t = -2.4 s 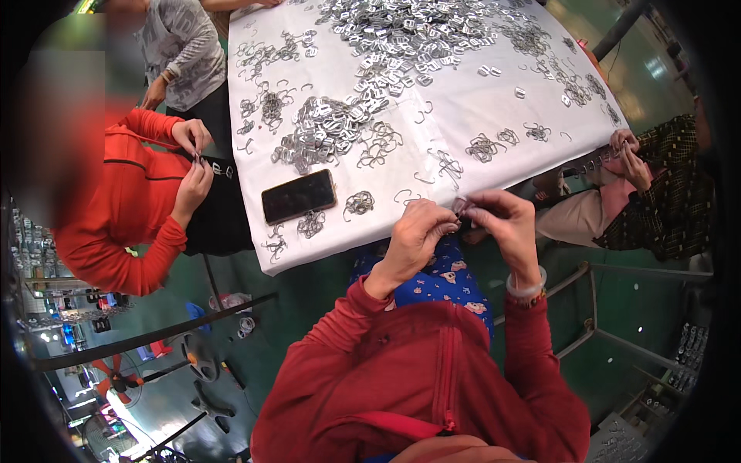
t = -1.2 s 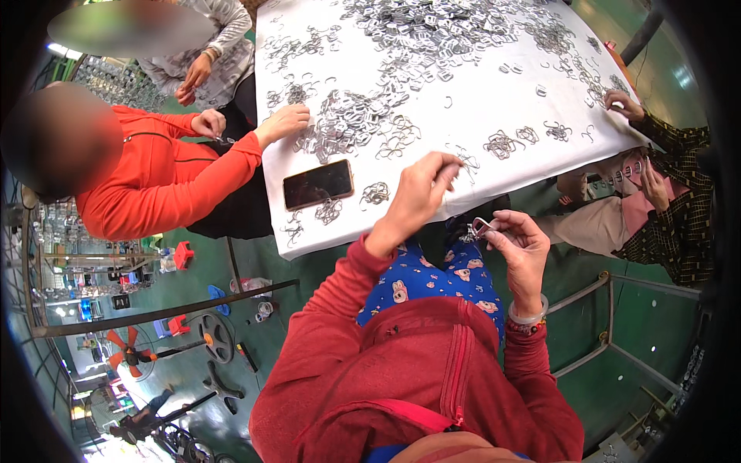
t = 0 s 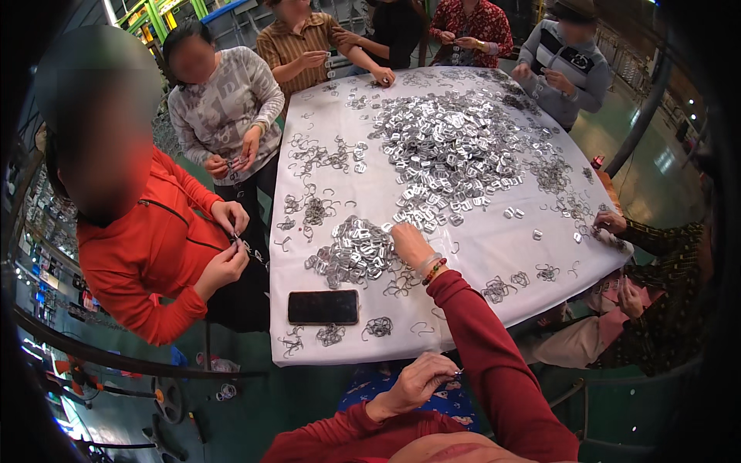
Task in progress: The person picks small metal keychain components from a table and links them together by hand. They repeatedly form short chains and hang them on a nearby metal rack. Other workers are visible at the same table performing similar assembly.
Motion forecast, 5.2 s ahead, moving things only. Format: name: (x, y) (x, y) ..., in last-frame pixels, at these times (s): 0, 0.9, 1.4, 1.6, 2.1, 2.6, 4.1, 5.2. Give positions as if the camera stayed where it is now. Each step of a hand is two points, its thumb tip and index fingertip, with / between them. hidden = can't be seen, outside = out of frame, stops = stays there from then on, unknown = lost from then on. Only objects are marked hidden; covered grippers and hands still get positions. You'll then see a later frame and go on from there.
chain of linked metal buckles: (455, 376) (471, 360) (488, 352) (484, 353) (463, 360) (468, 367) (471, 369) (465, 353)
left hand: (449, 378)/(451, 370) (468, 365)/(469, 360) (478, 363)/(479, 357) (474, 364)/(476, 359) (454, 252)/(466, 248) (449, 238)/(451, 234) (462, 378)/(464, 372) (417, 284)/(414, 279)
right hand: (399, 238)/(397, 240) (479, 262)/(476, 254) (496, 352)/(498, 343) (494, 353)/(496, 344) (485, 367)/(489, 359) (489, 369)/(492, 363) (458, 252)/(447, 235) (486, 358)/(488, 349)

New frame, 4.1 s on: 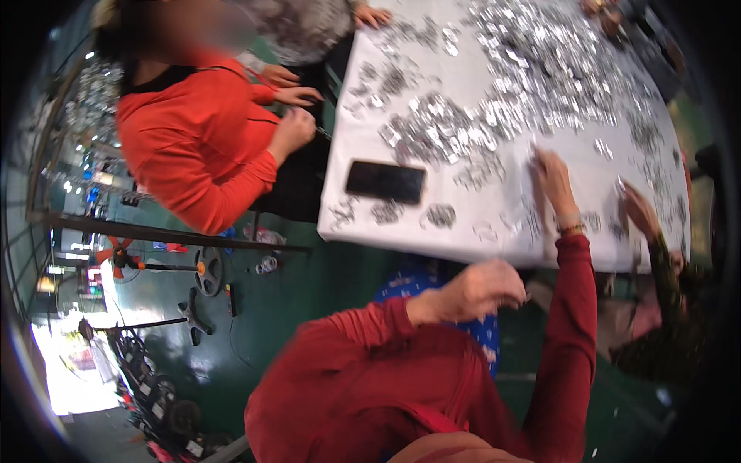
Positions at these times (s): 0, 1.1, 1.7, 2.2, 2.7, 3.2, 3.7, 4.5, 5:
chain of linked metal buckles: (523, 297) (522, 277) (516, 285) (528, 298) (516, 293) (516, 282) (535, 272) (502, 287) (512, 303)
left hand: (510, 305)/(516, 299) (491, 184)/(489, 178) (514, 263)/(519, 256) (520, 301)/(523, 295) (507, 300)/(511, 290) (512, 289)/(513, 280) (521, 284)/(527, 268) (469, 133)/(472, 128) (530, 298)/(537, 290)
right hand: (539, 167)/(532, 144) (539, 292)/(546, 283) (535, 293)/(541, 285) (538, 296)/(540, 293) (505, 152)/(491, 133) (543, 226)/(546, 209) (541, 282)/(546, 273) (523, 299)/(527, 292) (537, 302)/(541, 290)

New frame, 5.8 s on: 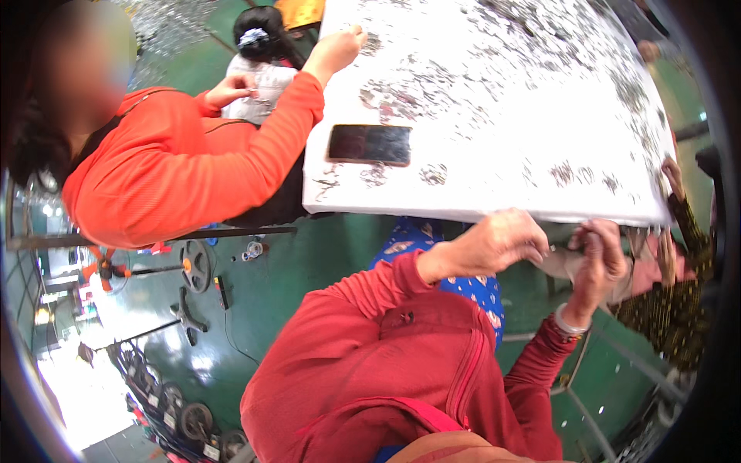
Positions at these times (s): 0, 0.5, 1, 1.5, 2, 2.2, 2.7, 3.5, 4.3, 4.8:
chain of linked metal buckles: (544, 249) (535, 247) (526, 218) (510, 229) (508, 230) (508, 230) (527, 250) (525, 246) (535, 223) (526, 224)
left hand: (532, 257)/(538, 250) (524, 256)/(524, 247) (520, 237)/(522, 229) (503, 221)/(507, 201) (465, 119)/(464, 114) (469, 105)/(466, 99) (539, 234)/(544, 224) (517, 252)/(519, 244) (523, 235)/(526, 227) (492, 188)/(491, 163)
right hand: (588, 232)/(588, 224) (507, 115)/(507, 107) (540, 221)/(543, 208) (531, 237)/(538, 231) (521, 242)/(528, 236) (526, 241)/(529, 235) (547, 239)/(548, 226) (496, 101)/(487, 90) (546, 227)/(550, 216) (544, 236)/(552, 229)

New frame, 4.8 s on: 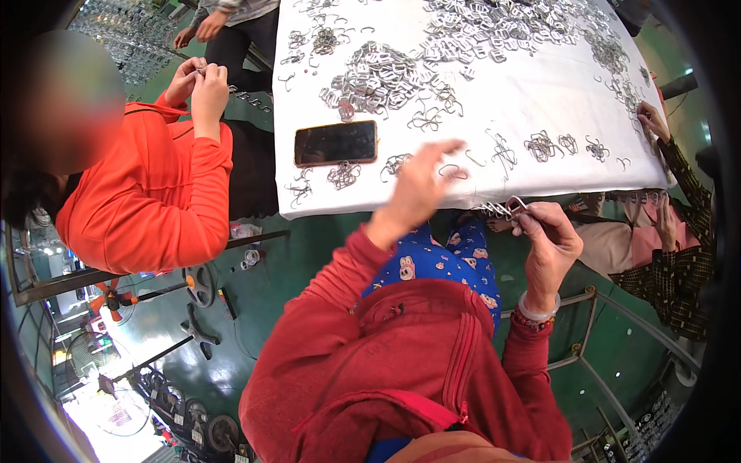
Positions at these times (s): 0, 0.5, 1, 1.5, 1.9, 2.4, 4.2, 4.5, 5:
chain of linked metal buckles: (500, 208) (499, 212) (518, 229) (517, 241) (524, 239) (509, 238) (488, 228) (490, 232) (535, 247)
left hand: (463, 173)/(458, 147) (404, 98)/(401, 96) (484, 134)/(488, 132) (538, 217)/(543, 209) (508, 247)/(519, 242) (500, 253)/(500, 242) (467, 76)/(468, 73) (495, 110)/(496, 106) (539, 257)/(545, 247)
right hand: (522, 218)/(530, 211) (523, 222)/(527, 212) (547, 222)/(547, 209) (546, 228)/(552, 214) (572, 168)/(565, 149) (471, 73)/(476, 70) (510, 245)/(514, 236) (523, 237)/(525, 229) (550, 246)/(553, 235)

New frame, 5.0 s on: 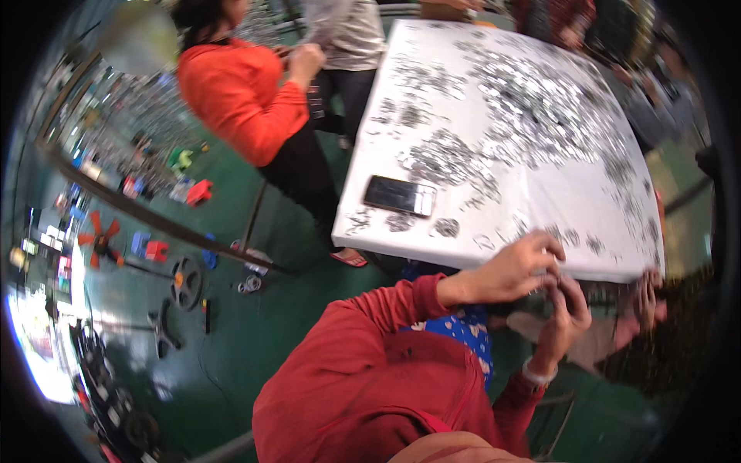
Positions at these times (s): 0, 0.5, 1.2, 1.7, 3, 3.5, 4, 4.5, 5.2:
chain of linked metal buckles: (546, 281) (629, 386) hidden hidden hidden hidden hidden hidden hidden
left hand: (551, 283)/(556, 275) (680, 326)/(682, 330) (538, 280)/(540, 280) (543, 271)/(550, 270) (536, 259)/(542, 260) (534, 263)/(542, 264) (539, 266)/(546, 266) (499, 323)/(495, 311) (471, 179)/(470, 176)
right hand: (556, 286)/(559, 276) (656, 363)/(672, 359) unknown

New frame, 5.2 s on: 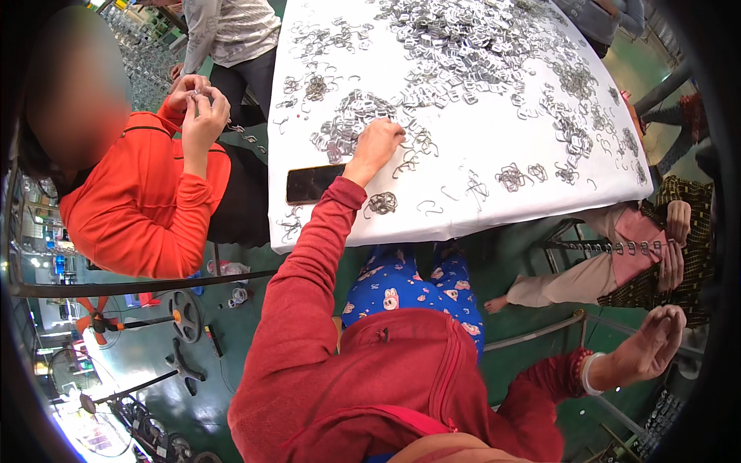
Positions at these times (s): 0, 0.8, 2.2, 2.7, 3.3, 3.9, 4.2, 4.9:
small wire S-hook: hidden (386, 128) (420, 199) (420, 175) (446, 187) (473, 233) (452, 229) (438, 220)
silver metal buckle: hidden hidden hidden (451, 143) (453, 193) (477, 243) (456, 241) (453, 235)
silver metal buckle: hidden hidden hidden hidden hidden hidden (484, 88) (453, 199)
left hand: (400, 136)/(400, 133) (385, 134)/(383, 128) (415, 209)/(418, 197) (418, 180)/(418, 176) (444, 192)/(447, 187) (476, 236)/(475, 233) (454, 240)/(455, 235) (448, 236)/(445, 236)
right hand: (665, 343)/(678, 311) (564, 255)/(566, 237) (447, 106)/(463, 116) (454, 147)/(454, 144) (455, 200)/(451, 192) (481, 92)/(481, 84) (480, 94)/(480, 89) (461, 212)/(462, 198)

